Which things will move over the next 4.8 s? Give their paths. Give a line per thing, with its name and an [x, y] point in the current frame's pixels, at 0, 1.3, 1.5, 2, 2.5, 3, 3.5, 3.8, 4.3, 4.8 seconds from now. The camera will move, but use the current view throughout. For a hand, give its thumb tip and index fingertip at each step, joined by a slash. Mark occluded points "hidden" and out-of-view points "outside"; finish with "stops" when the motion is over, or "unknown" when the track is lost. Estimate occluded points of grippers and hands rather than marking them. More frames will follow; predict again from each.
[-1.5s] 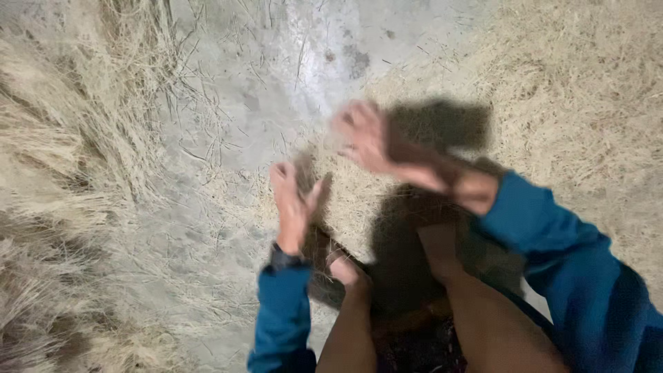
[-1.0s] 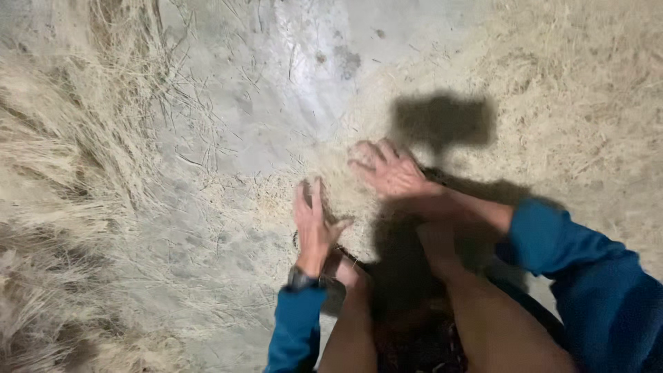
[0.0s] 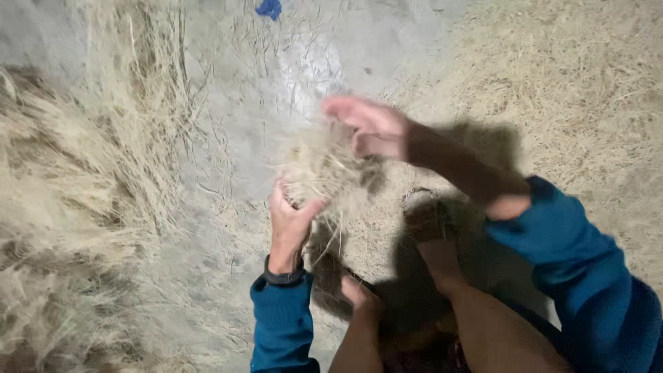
bunch of loose straw and chaff: [321, 166] [346, 175] [327, 159] [305, 162] [311, 183] [353, 154] [375, 171] [360, 198] [338, 228] [308, 214]
left hand: [331, 203]/[296, 178] [345, 191]/[339, 175] [323, 178]/[314, 166] [277, 154]/[268, 155] [306, 173]/[293, 202] [353, 151]/[346, 152] [368, 168]/[369, 158] [345, 228]/[340, 208] [353, 274]/[351, 272] [334, 234]/[297, 217]
right hand: [349, 157]/[327, 118] [336, 134]/[357, 125] [320, 194]/[322, 148] [338, 160]/[315, 158] [331, 210]/[336, 204] [376, 160]/[375, 164] [385, 168]/[380, 157] [372, 194]/[370, 170] [362, 241]/[356, 242] [336, 215]/[318, 205]

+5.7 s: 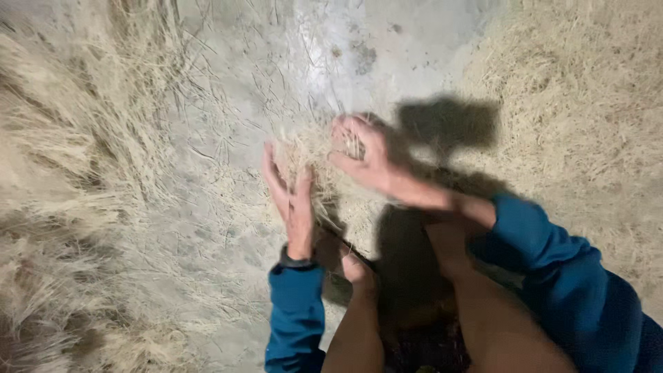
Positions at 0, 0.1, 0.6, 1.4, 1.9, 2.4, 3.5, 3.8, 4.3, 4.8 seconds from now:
bunch of loose straw and chaff: [309, 150] [318, 156] [323, 172] [327, 197] [343, 206] [317, 164] [318, 161] [309, 155] [306, 167] [327, 176]
left hand: [310, 169]/[266, 147] [310, 187]/[284, 165] [334, 208]/[314, 185] [343, 217]/[315, 211] [365, 222]/[358, 204] [302, 184]/[306, 165] [283, 155]/[301, 132] [324, 156]/[312, 136] [300, 156]/[264, 160] [324, 171]/[293, 167]
right hand: [330, 164]/[342, 142] [327, 165]/[333, 148] [356, 200]/[351, 118] [321, 183]/[314, 178] [334, 209]/[331, 195] [326, 203]/[309, 121] [318, 189]/[314, 151] [342, 167]/[336, 146] [346, 175]/[330, 157] [363, 171]/[365, 181]

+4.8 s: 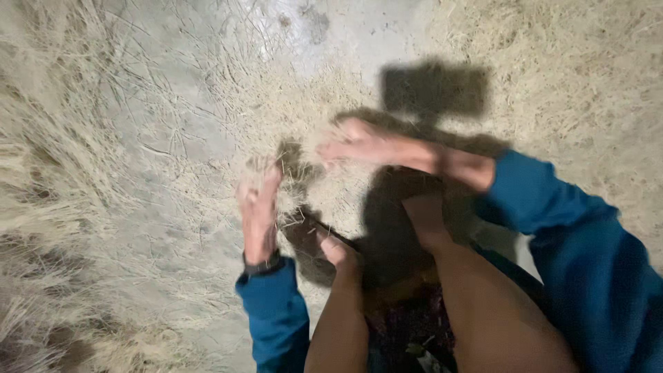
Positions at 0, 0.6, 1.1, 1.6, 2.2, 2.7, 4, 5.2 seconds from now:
bunch of loose straw and chaff: [285, 166] [312, 127] [296, 109] [321, 174] [335, 192] [280, 113] [311, 181] [338, 160]
left hand: [280, 161]/[252, 158] [286, 155]/[277, 158] [283, 119]/[274, 108] [335, 217]/[298, 177] [339, 207]/[319, 191] [319, 148]/[247, 113] [351, 209]/[342, 187] [355, 198]/[322, 171]
right hand: [323, 156]/[329, 166] [361, 166]/[360, 141] [312, 120]/[303, 98] [339, 202]/[323, 161] [355, 212]/[342, 178] [290, 138]/[288, 97] [326, 189]/[311, 151] [335, 187]/[334, 161]

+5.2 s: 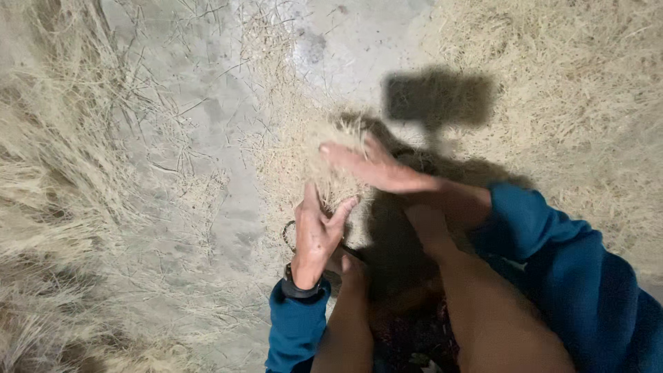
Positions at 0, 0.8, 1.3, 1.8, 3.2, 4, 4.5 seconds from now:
bunch of loose straw and chaff: [338, 171] [331, 182] [312, 172] [292, 41] [341, 199] [311, 175] [309, 166]
left hand: [356, 208]/[322, 182] [329, 192]/[317, 187] [290, 175]/[295, 169] [295, 67]/[218, 18] [353, 231]/[328, 199] [330, 216]/[325, 192] [331, 205]/[316, 184]
right hand: [335, 198]/[334, 172] [336, 156]/[323, 156] [310, 189]/[308, 191] [293, 54]/outside [350, 209]/[343, 192] [326, 184]/[318, 174] [326, 178]/[322, 170]

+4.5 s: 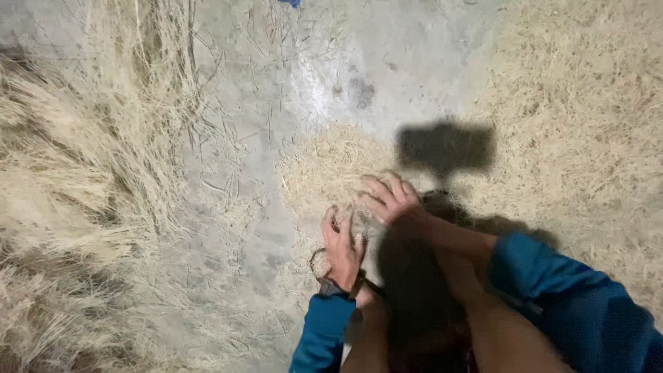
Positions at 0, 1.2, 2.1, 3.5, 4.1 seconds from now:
bunch of loose straw and chaff: [347, 197] [316, 128] [356, 211] [351, 158] [362, 165]
left hand: [363, 236]/[353, 215] [312, 132]/[283, 114] [378, 222]/[356, 208] [452, 175]/[440, 120] [374, 203]/[369, 185]
right hand: [365, 208]/[363, 201] [321, 119]/[324, 102] [364, 206]/[353, 195] [454, 169]/[459, 139] [386, 180]/[387, 173]

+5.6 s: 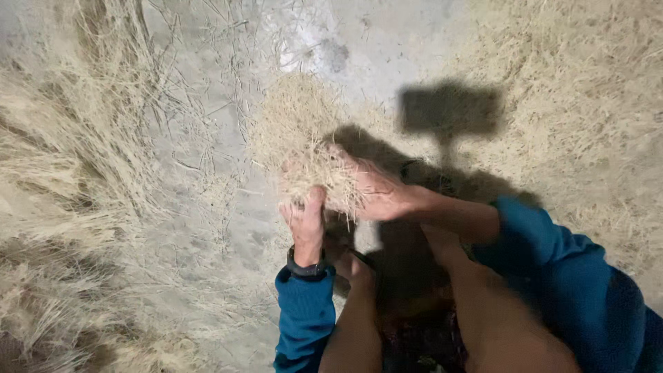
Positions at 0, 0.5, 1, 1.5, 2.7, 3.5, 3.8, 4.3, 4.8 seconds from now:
bunch of loose straw and chaff: [321, 178] [316, 176] [327, 178] [296, 96] [323, 173] [314, 105] [330, 115] [312, 152] [324, 179]
left hand: [328, 183]/[295, 191] [296, 170]/[291, 173] [311, 177]/[304, 145] [295, 93]/[228, 68] [346, 222]/[308, 198] [316, 101]/[278, 66] [313, 128]/[311, 114] [351, 171]/[296, 138] [360, 192]/[312, 163]
right hand: [340, 206]/[328, 153] [341, 179]/[337, 173] [335, 207]/[331, 190] [310, 127]/[307, 58] [344, 210]/[336, 159] [332, 136]/[336, 101] [345, 129]/[347, 90] [319, 171]/[329, 131] [334, 182]/[333, 164]

